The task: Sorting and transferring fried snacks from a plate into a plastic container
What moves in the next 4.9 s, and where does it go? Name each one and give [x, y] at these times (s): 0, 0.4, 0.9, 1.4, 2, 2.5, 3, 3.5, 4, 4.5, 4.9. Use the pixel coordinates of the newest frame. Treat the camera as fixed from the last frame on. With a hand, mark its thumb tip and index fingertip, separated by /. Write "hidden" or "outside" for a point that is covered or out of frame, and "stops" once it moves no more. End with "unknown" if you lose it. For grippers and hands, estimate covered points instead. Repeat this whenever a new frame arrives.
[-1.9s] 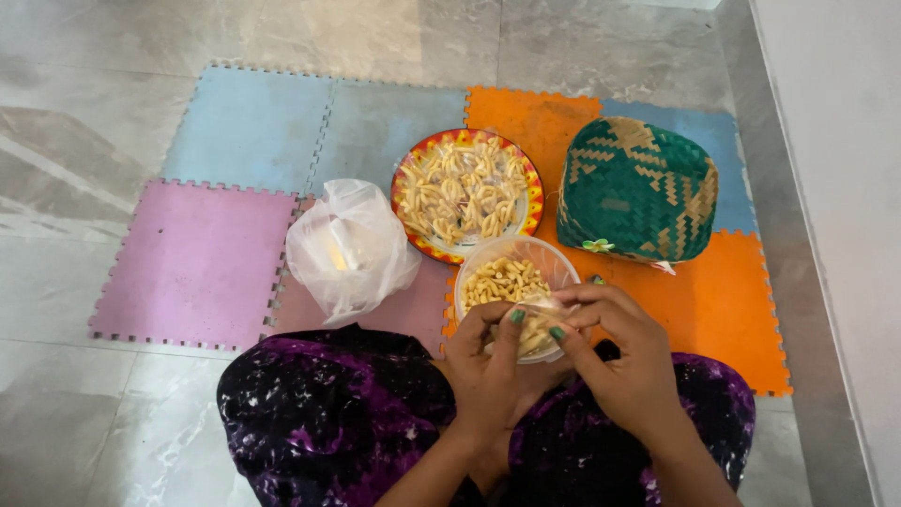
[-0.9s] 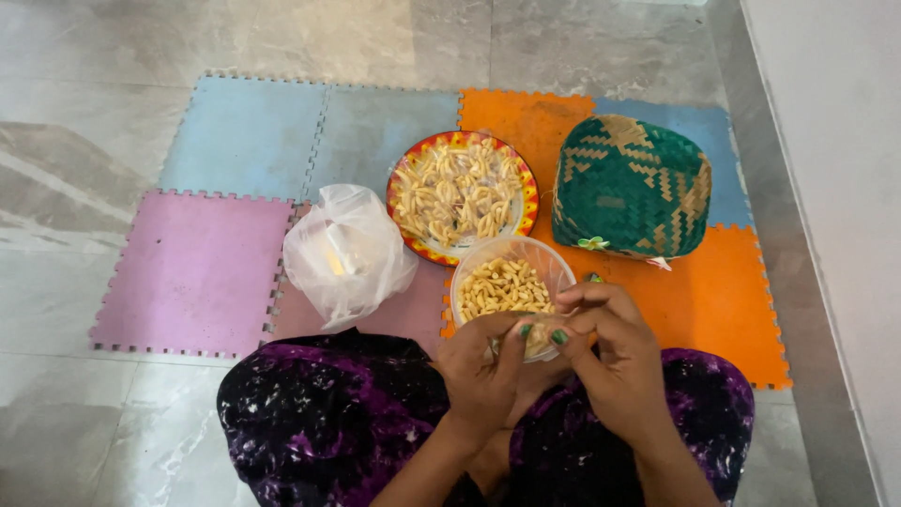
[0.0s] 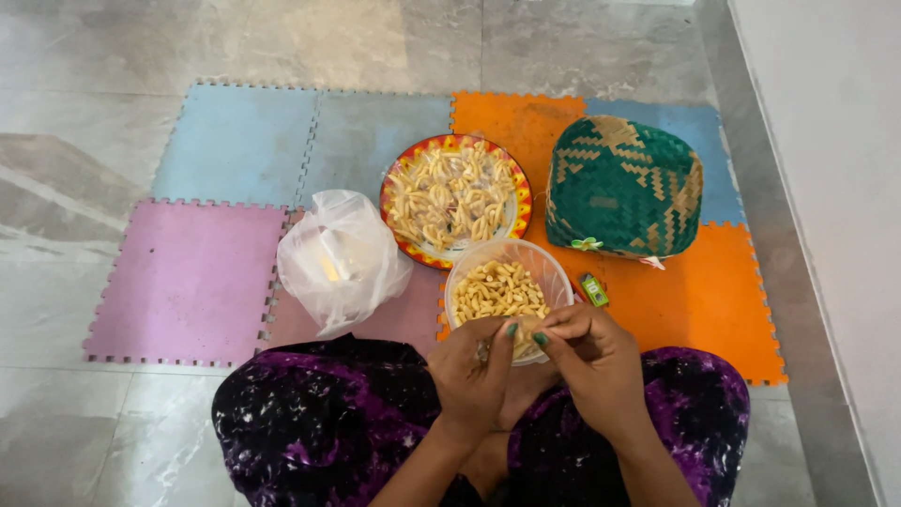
small clear bag filled with snacks: [522, 338] [523, 334] [506, 305] [494, 307] [494, 308] [497, 305] [493, 296] [490, 304] [495, 308] [505, 325] [506, 330]
red stapler: [577, 296] [577, 296] [577, 296] [577, 296] [577, 296] [577, 296] [577, 296] [596, 290] [616, 283] [595, 340] [589, 344]
left hand: [509, 326]/[509, 324] [508, 323]/[507, 320] [489, 307]/[469, 264] [513, 307]/[470, 270] [498, 299]/[491, 300] [500, 291]/[491, 292] [490, 288]/[482, 288] [489, 298]/[481, 299] [495, 299]/[489, 300] [513, 315]/[508, 315] [518, 326]/[520, 322]
right hand: [543, 336]/[550, 339] [543, 327]/[557, 308] [547, 307]/[538, 297] [541, 307]/[537, 292] [535, 309]/[530, 291] [535, 304]/[533, 287] [607, 255]/[603, 240] [548, 284]/[553, 273] [626, 260]/[587, 255] [569, 357]/[552, 293] [566, 354]/[544, 309]

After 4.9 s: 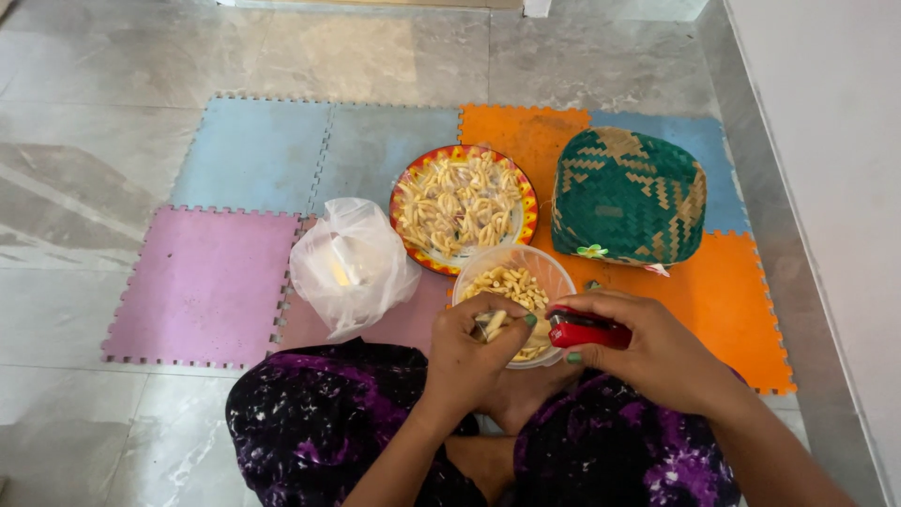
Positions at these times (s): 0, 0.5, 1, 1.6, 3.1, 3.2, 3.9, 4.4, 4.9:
small clear bag filled with snacks: [511, 327] [510, 328] [508, 327] [511, 329] [506, 327] [505, 326] [506, 327] [505, 328] [497, 309]
left hand: [523, 323]/[524, 319] [521, 323]/[527, 313] [521, 325]/[525, 315] [525, 325]/[529, 315] [516, 321]/[518, 314] [518, 320]/[520, 314] [521, 318]/[521, 314] [520, 322]/[523, 317] [498, 304]/[495, 301]
right hand: [569, 350]/[547, 307] [562, 352]/[553, 307] [559, 353]/[553, 309] [563, 346]/[557, 310] [558, 366]/[540, 311] [558, 365]/[541, 311] [557, 360]/[538, 314] [564, 354]/[544, 314] [584, 360]/[571, 295]

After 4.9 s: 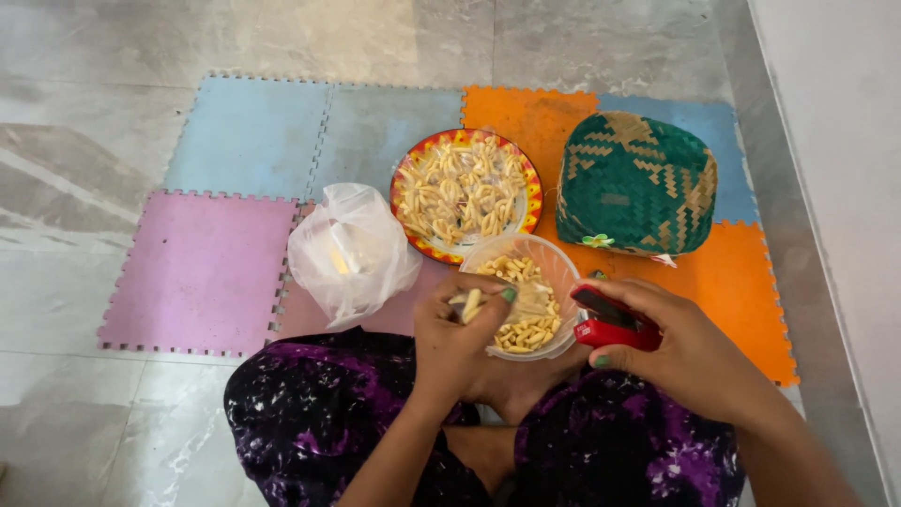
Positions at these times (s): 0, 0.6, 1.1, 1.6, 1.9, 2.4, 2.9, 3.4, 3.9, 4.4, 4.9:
small clear bag filled with snacks: [504, 301] [511, 307] [510, 308] [514, 311] [509, 294] [478, 277] [401, 243] [416, 220] [437, 222] [436, 216] hidden
red stapler: [612, 320] [583, 331] [584, 332] [587, 330] [582, 314] [596, 255] [589, 266] [583, 274] stops
left hand: [505, 296]/[501, 293] [519, 300]/[517, 297] [515, 303]/[514, 297] [521, 307]/[524, 300] [520, 282]/[512, 279] [472, 263]/[473, 265] [383, 244]/[386, 233] [409, 226]/[398, 222] [452, 236]/[453, 229] [453, 231]/[443, 234] [440, 234]/[430, 234]
right hand: [593, 355]/[580, 287] [557, 363]/[544, 301] [562, 355]/[548, 304] [564, 348]/[555, 311] [553, 339]/[553, 283] [574, 262]/[599, 242] [569, 273]/[568, 263] [589, 268]/[593, 250] [553, 309]/[553, 289] [542, 311]/[542, 292] [547, 307]/[544, 289]

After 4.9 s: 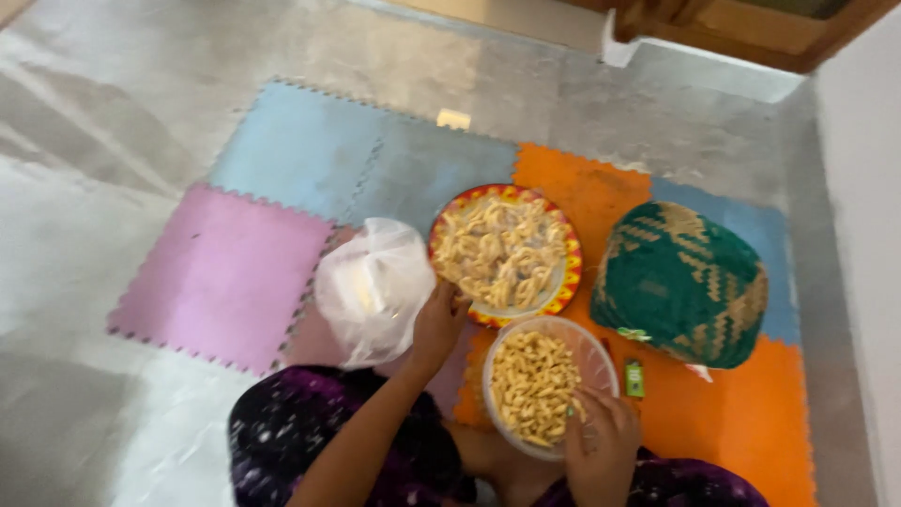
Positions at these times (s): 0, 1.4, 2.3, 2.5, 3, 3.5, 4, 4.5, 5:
small clear plastic bag: hidden [374, 317] [578, 410] [583, 421] [582, 437] [578, 433] [583, 441] [596, 449] [592, 454]
left hand: [468, 301]/[458, 299] [368, 309]/[372, 302] [554, 421]/[553, 389] [567, 424]/[563, 420] [568, 427]/[572, 424] [569, 429]/[565, 428] [580, 443]/[570, 453] [584, 456]/[589, 445] [591, 486]/[588, 393]
right hand: [574, 413]/[573, 392] [578, 424]/[567, 407] [593, 433]/[594, 443] [585, 441]/[593, 455] [604, 455]/[603, 434] [619, 475]/[641, 455] [628, 481]/[639, 461] [588, 482]/[576, 453] [624, 494]/[571, 432]

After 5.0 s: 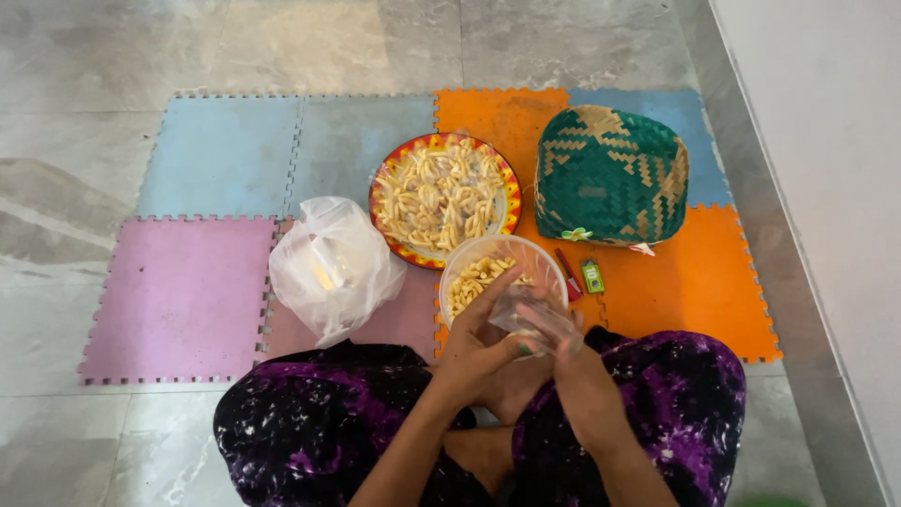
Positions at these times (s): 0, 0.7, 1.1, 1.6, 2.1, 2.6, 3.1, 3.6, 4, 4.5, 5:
small clear plastic bag: [532, 318] [519, 308] [511, 312] [472, 297] [445, 291] [452, 298] [453, 298] [457, 301] [451, 299] stops
left hand: [532, 341]/[520, 269] [494, 314]/[494, 273] [482, 308]/[481, 277] [443, 294]/[440, 265] [408, 288]/[406, 257] [417, 294]/[417, 261] [419, 297]/[420, 269] stops
right hand: [561, 339]/[517, 310] [507, 357]/[495, 316] [520, 356]/[502, 319] [549, 336]/[543, 296] [546, 277]/[543, 247] [479, 338]/[474, 308] [493, 336]/[485, 305] [478, 339]/[467, 300] [499, 289]/[493, 285] [500, 297]/[499, 274] [504, 304]/[497, 292]

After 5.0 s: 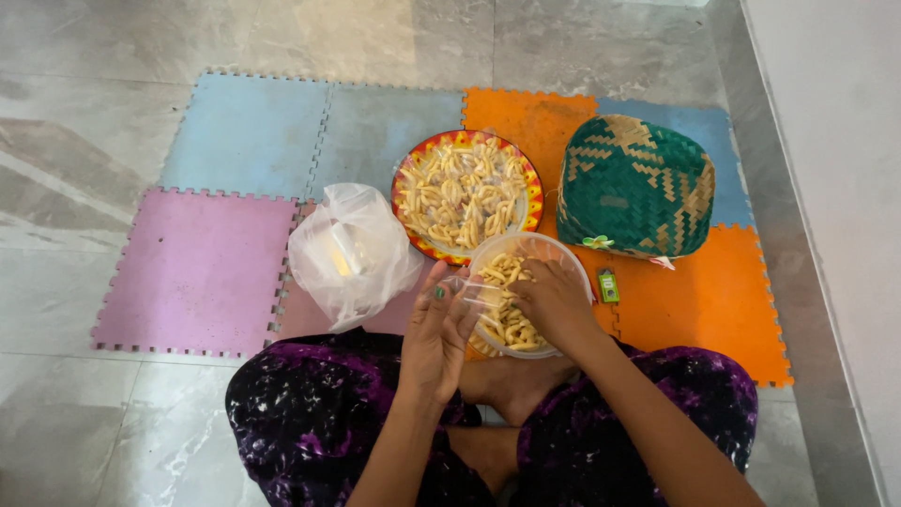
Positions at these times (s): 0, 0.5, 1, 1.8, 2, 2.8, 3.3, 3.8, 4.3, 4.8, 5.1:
small clear plastic bag: [469, 292] [469, 287] [487, 283] [531, 301] [539, 309] [545, 311] [543, 309] [486, 283] [455, 276] stops
fried snack stick: hidden hidden [568, 284] [540, 300] [540, 302] [532, 303] [523, 303] [478, 277] [445, 270] [447, 278] [449, 279]
left hand: [441, 290]/[443, 266] [437, 284]/[446, 259] [454, 278]/[460, 254] [501, 299]/[500, 269] [510, 304]/[508, 273] [512, 303]/[510, 276] [510, 305]/[507, 278] [454, 278]/[454, 253] [419, 273]/[423, 251] [421, 277]/[427, 256] [423, 279]/[428, 256]
right hand: [518, 304]/[512, 292] [538, 281]/[537, 275] [599, 286]/[599, 275] [566, 315]/[570, 320] [565, 318]/[571, 327] [563, 346]/[538, 313] [547, 350]/[531, 308] [614, 332]/[573, 300] [559, 293]/[551, 260] [523, 308]/[511, 278] [504, 292]/[489, 267]

